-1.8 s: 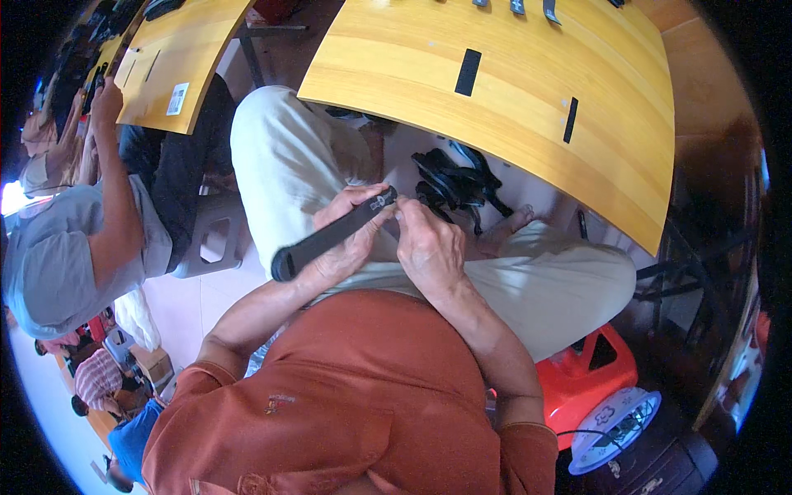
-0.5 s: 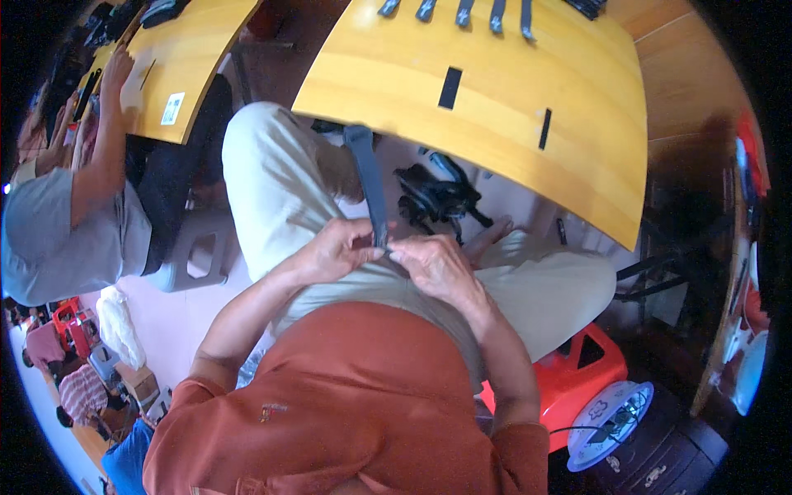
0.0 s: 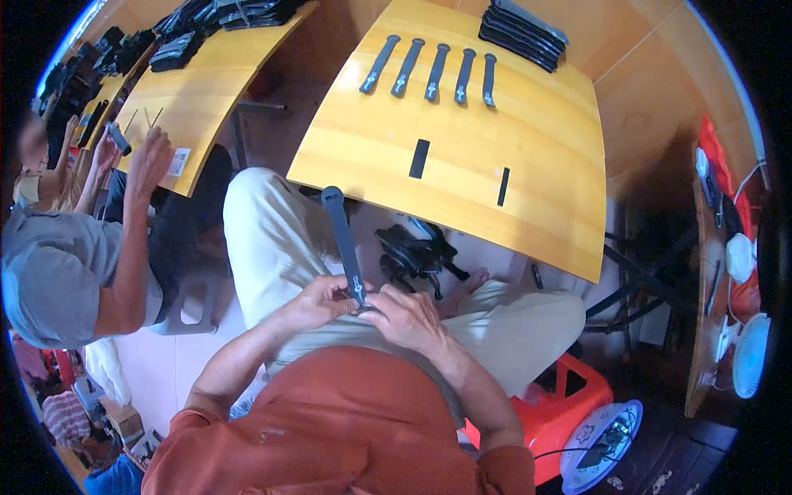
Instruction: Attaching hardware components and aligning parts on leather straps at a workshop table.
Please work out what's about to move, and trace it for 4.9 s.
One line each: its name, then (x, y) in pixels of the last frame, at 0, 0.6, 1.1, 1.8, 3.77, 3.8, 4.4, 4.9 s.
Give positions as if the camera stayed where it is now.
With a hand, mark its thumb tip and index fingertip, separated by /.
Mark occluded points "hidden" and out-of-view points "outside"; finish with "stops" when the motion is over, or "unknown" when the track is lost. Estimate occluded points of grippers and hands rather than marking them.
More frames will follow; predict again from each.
bundle of black straps: (345, 247) (346, 250) (394, 283) (363, 275) (379, 236) (379, 236) (334, 261) (275, 262)
black strap with logo: hidden hidden (441, 254) (537, 105) (508, 92) stops
left hand: (356, 306)/(370, 289) (351, 321)/(361, 313) (351, 337)/(357, 336) (341, 326)/(350, 325) (346, 296)/(369, 298) (345, 295)/(368, 297) (355, 323)/(367, 317) (333, 305)/(336, 295)
right hand: (373, 309)/(370, 302) (364, 307)/(367, 300) (485, 230)/(484, 231) (549, 126)/(546, 120) (403, 252)/(410, 230) (396, 259)/(402, 236) (354, 298)/(351, 288) (326, 343)/(314, 313)

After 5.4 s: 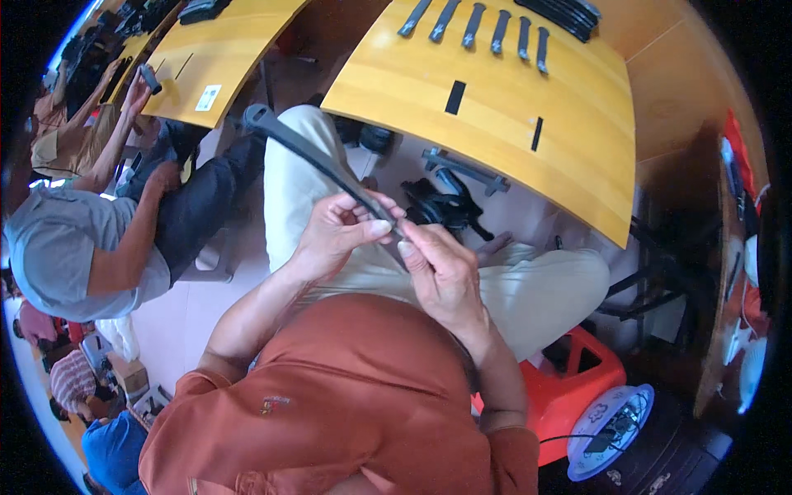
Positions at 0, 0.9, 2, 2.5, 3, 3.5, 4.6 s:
bundle of black straps: (327, 170) (348, 164) (352, 161) (369, 162) (375, 166) (364, 143) (373, 175)
left hand: (382, 226)/(389, 204) (395, 228)/(399, 219) (394, 228)/(397, 218) (391, 229)/(393, 221) (396, 233)/(389, 230) (402, 215)/(400, 202) (393, 248)/(403, 229)
right hand: (406, 246)/(405, 223) (420, 238)/(415, 231) (416, 241)/(413, 230) (415, 241)/(414, 231) (412, 241)/(409, 238) (413, 223)/(413, 214) (398, 255)/(406, 240)

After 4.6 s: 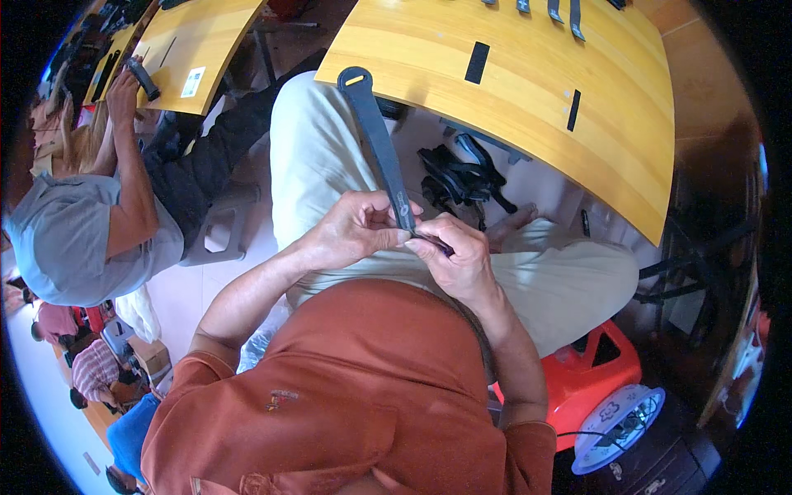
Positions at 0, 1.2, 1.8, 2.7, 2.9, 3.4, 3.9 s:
bundle of black straps: (382, 151) (381, 158) (397, 149) (412, 204) (400, 194) (396, 180) (395, 178)
black strap with logo: hidden hidden hidden (687, 97) (617, 48) (600, 25) (598, 23)
left hand: (406, 236)/(418, 213) (402, 241)/(418, 233) (402, 246)/(411, 244) (371, 280)/(384, 280) (371, 276)/(382, 274) (375, 265)/(383, 263) (378, 259)/(386, 259)
right hand: (412, 243)/(421, 227) (414, 238)/(414, 231) (409, 242)/(408, 235) (678, 100)/(676, 95) (622, 85)/(621, 83) (596, 59)/(597, 60) (593, 60)/(598, 61)

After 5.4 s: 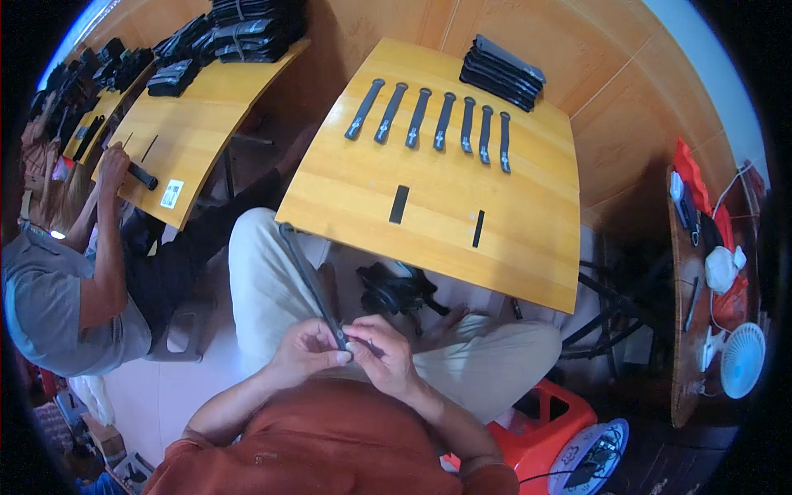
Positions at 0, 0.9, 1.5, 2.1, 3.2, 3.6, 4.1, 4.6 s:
bundle of black straps: (313, 287) (307, 264) (290, 293) (287, 299) (285, 348) (294, 327) (290, 361) (299, 282)
left hand: (344, 352)/(339, 346) (346, 336)/(345, 314) (343, 325)/(345, 317) (344, 334)/(345, 325) (347, 346)/(344, 341) (344, 353)/(344, 341) (344, 354)/(348, 348) (356, 340)/(344, 322)
right hand: (351, 343)/(349, 327) (355, 341)/(357, 330) (361, 339)/(360, 319) (365, 343)/(364, 329) (372, 351)/(364, 343) (370, 353)/(360, 345) (366, 356)/(361, 352) (361, 342)/(358, 326)

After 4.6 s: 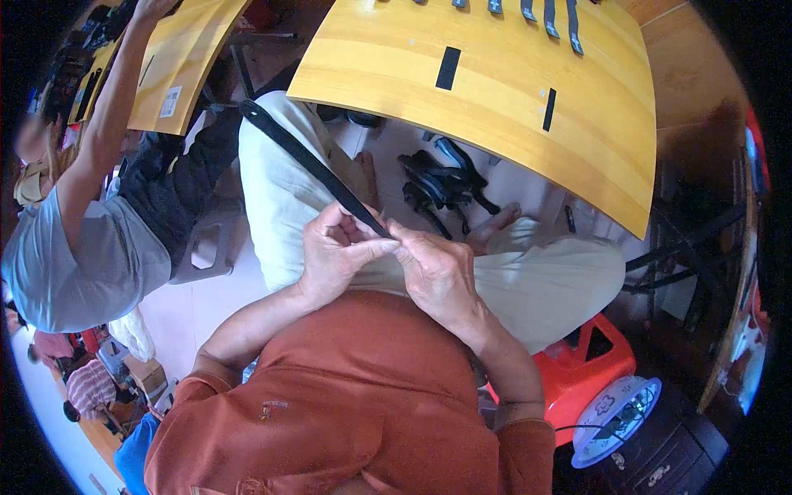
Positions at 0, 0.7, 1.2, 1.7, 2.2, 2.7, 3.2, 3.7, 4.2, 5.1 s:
bundle of black straps: (317, 171) (321, 174) (344, 153) (353, 141) (443, 182) (449, 192) (469, 178) (434, 230) (331, 144) (378, 159)
black strap with logo: hidden hidden hidden hidden hidden hidden hidden (631, 167) (655, 94) (617, 43)
left hand: (390, 242)/(376, 219) (376, 246)/(372, 228) (375, 248)/(363, 226) (369, 236)/(356, 216) (362, 231)/(359, 218) (377, 248)/(389, 244) (383, 271)/(390, 261) (309, 275)/(317, 268) (277, 247)/(284, 242) (321, 255)/(316, 246)
right hand: (396, 245)/(393, 224) (398, 249)/(391, 233) (394, 249)/(385, 231) (389, 245)/(383, 227) (396, 252)/(383, 226) (416, 258)/(403, 245) (393, 274)/(407, 261) (690, 157)/(685, 150) (655, 121)/(653, 110) (599, 94)/(608, 86)

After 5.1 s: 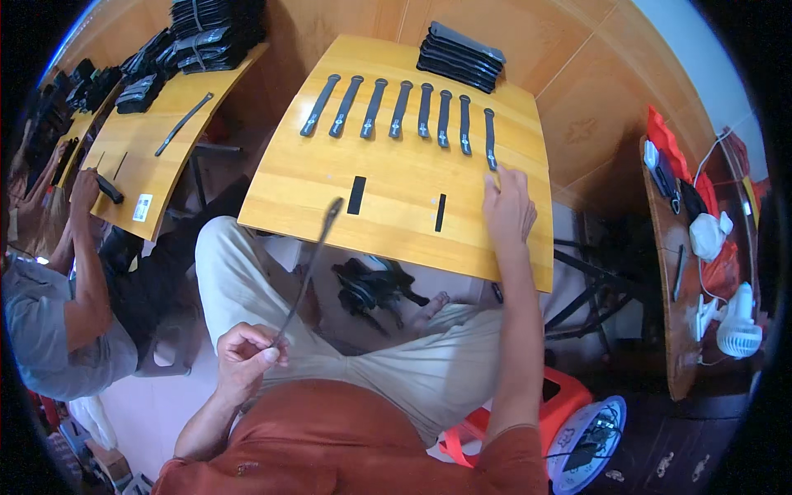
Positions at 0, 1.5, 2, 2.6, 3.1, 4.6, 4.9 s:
bundle of black straps: (308, 275) (246, 282) (248, 286) (247, 281) (254, 283) (266, 238) (256, 252)
black strap with logo: (490, 139) (474, 149) stops
left hand: (272, 350)/(267, 343) (305, 332)/(310, 324) (308, 334)/(312, 325) (307, 333)/(312, 324) (309, 336)/(314, 328) (317, 310)/(302, 300) (317, 312)/(306, 309)
right hand: (488, 183)/(496, 172) (330, 346)/(324, 331) (334, 344)/(325, 329) (336, 341)/(326, 325) (335, 345)/(326, 331) (331, 318)/(327, 302) (327, 321)/(322, 305)

